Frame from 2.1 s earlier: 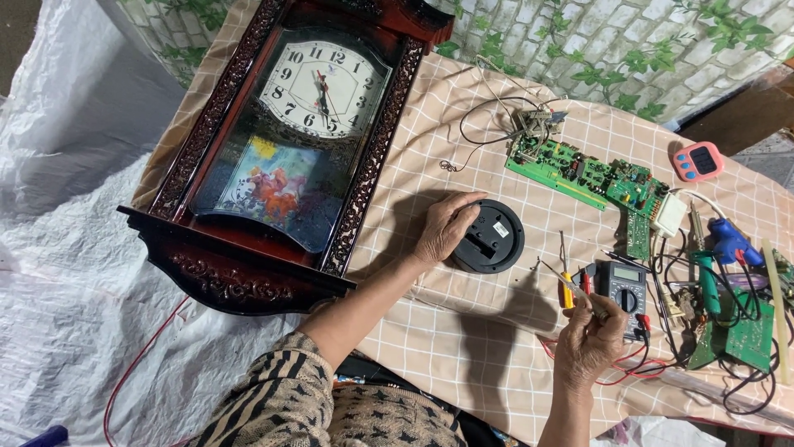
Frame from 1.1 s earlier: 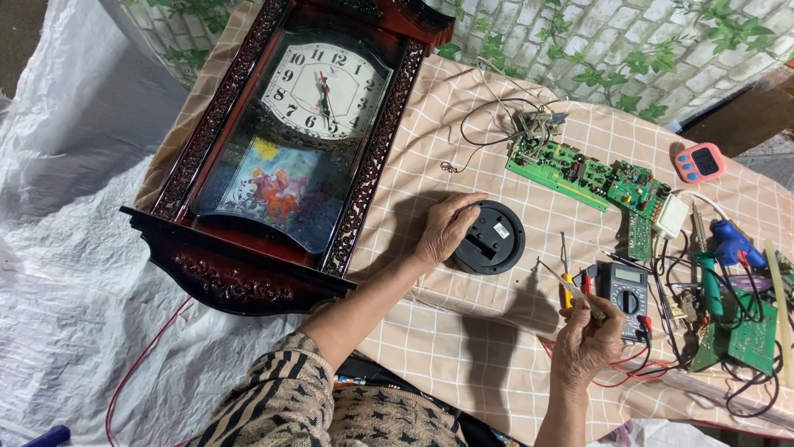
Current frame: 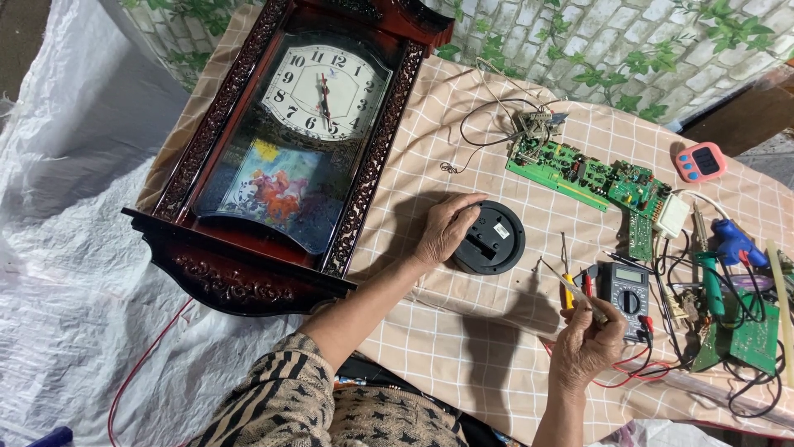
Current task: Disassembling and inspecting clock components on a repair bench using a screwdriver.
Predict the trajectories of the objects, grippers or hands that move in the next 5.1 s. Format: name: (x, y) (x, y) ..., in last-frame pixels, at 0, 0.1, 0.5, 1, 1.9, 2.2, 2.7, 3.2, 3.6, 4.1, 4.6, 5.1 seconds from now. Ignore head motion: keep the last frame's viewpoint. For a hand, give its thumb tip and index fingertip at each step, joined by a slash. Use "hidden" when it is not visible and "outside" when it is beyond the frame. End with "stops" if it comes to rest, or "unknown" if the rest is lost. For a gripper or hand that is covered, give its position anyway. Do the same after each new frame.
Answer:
clear-handled screwdriver: (579, 294) (580, 295) (579, 295) (579, 295) (575, 301) (581, 302) (586, 308) (658, 338) (671, 329) (659, 324) stops
pale hot glue stick: (782, 304) (782, 304) (782, 304) (782, 304) (782, 304) (782, 304) (782, 304) (782, 304) (782, 304) (782, 304) (783, 258) (785, 252)
right hand: (589, 306)/(593, 304) (591, 306)/(595, 305) (588, 304)/(592, 303) (587, 306)/(591, 305) (579, 310)/(587, 308) (584, 316)/(590, 317) (587, 319)/(597, 319) (660, 355)/(666, 355) (669, 338)/(679, 338) (785, 324)/(774, 313) (773, 293)/(758, 268) (762, 280)/(752, 267)

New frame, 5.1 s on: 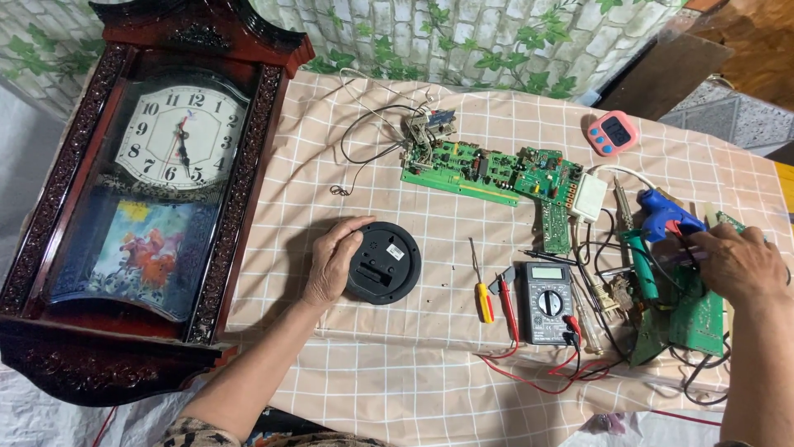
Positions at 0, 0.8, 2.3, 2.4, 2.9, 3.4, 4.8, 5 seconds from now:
yellow-handled screwdriver: (481, 288) (481, 288) (481, 288) (481, 288) (485, 292) (473, 341) (470, 324) (470, 324)
pale hot glue stick: (712, 219) (732, 237) hidden hidden (707, 264) stops
right hand: (699, 250)/(689, 236) (704, 268)/(709, 264) (692, 216)/(692, 207) (627, 235)/(619, 234) (485, 301)/(495, 300) (471, 355)/(475, 348) (467, 340)/(473, 330) (467, 340)/(474, 331)

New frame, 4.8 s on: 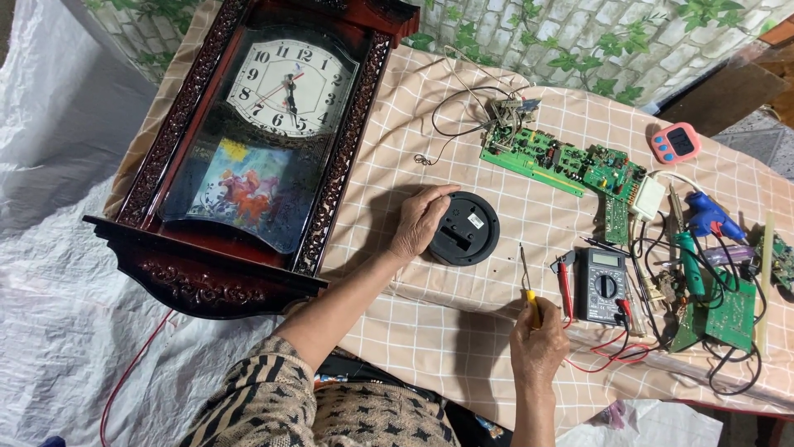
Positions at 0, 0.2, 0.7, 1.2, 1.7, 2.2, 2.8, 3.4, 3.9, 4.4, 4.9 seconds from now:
yellow-handled screwdriver: (530, 296) (530, 296) (533, 297) (540, 303) (505, 281) (524, 281) (519, 278) (516, 274) stops
left hand: (444, 198)/(458, 190) (444, 198)/(459, 190) (445, 197)/(459, 190) (446, 196)/(459, 192) (440, 195)/(455, 187) (482, 229)/(483, 185) (482, 243)/(488, 200) stops
right hand: (531, 307)/(536, 300) (530, 307)/(537, 300) (533, 309)/(538, 303) (541, 315)/(546, 309) (511, 293)/(515, 284) (528, 296)/(533, 288) (522, 291)/(529, 282) (521, 287)/(526, 279) stops

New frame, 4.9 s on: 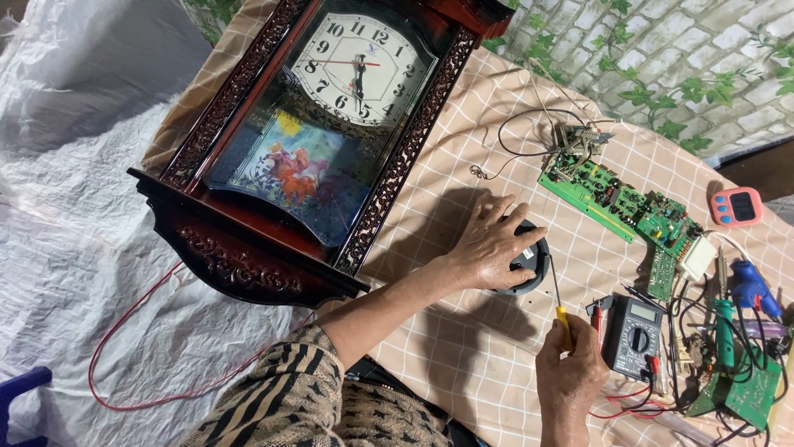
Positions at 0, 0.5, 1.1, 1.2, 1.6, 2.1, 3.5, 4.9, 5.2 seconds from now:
yellow-handled screwdriver: (561, 312) (560, 312) (559, 311) (559, 311) (560, 311) (557, 311) (593, 331) (570, 267) (570, 263)
left hand: (527, 276)/(543, 231) (528, 278)/(544, 231) (529, 278)/(543, 231) (529, 278)/(543, 231) (529, 277)/(543, 231) (530, 278)/(544, 231) (536, 290)/(546, 237) stops
right hand: (562, 325)/(568, 317) (562, 324)/(567, 318) (561, 324)/(566, 316) (561, 324)/(565, 316) (561, 323)/(565, 316) (558, 323)/(563, 315) (599, 342)/(611, 334) (580, 271)/(576, 268) (571, 263)/(580, 267)

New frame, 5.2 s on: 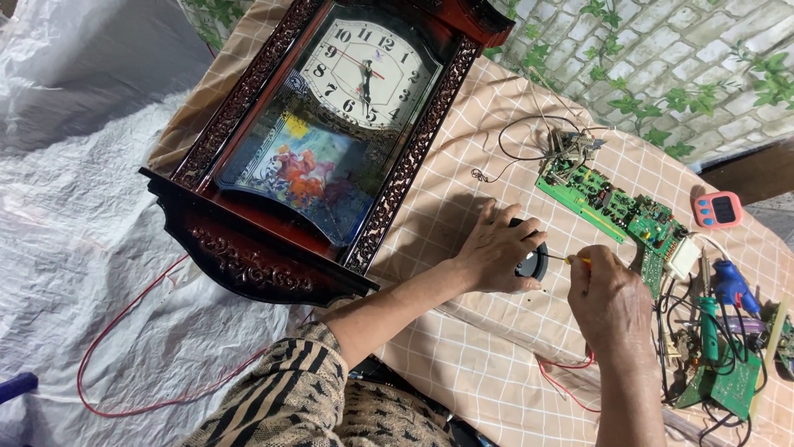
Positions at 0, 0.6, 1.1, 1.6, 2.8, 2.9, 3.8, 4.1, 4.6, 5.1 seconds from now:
left hand: (537, 288)/(540, 238) (537, 288)/(541, 238) (543, 287)/(552, 242) (547, 255)/(543, 261) (547, 282)/(541, 257) (548, 278)/(544, 258) (548, 286)/(539, 260) (525, 248)/(533, 239) (517, 238)/(532, 226) (518, 239)/(532, 226)
right hand: (575, 260)/(583, 264) (589, 262)/(583, 255) (574, 253)/(594, 264) (589, 256)/(585, 247) (584, 254)/(591, 255) (580, 251)/(599, 265) (580, 250)/(604, 281) (586, 254)/(589, 253) (585, 247)/(593, 256) (585, 260)/(588, 258)

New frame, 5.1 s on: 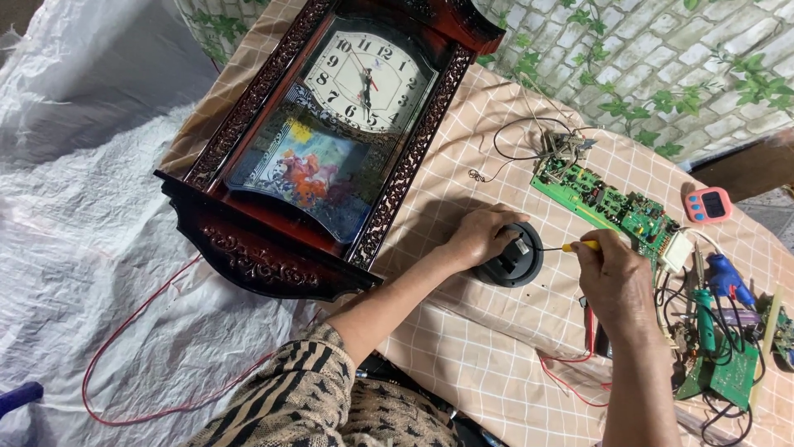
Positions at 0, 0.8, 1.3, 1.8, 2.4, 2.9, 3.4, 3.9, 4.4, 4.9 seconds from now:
right hand: (579, 247)/(582, 245) (579, 247)/(583, 252) (579, 246)/(576, 236) (572, 237)/(591, 257) (573, 233)/(597, 259) (578, 242)/(594, 260) (585, 252)/(584, 225) (578, 239)/(591, 250) (579, 245)/(585, 249) (570, 242)/(580, 240)

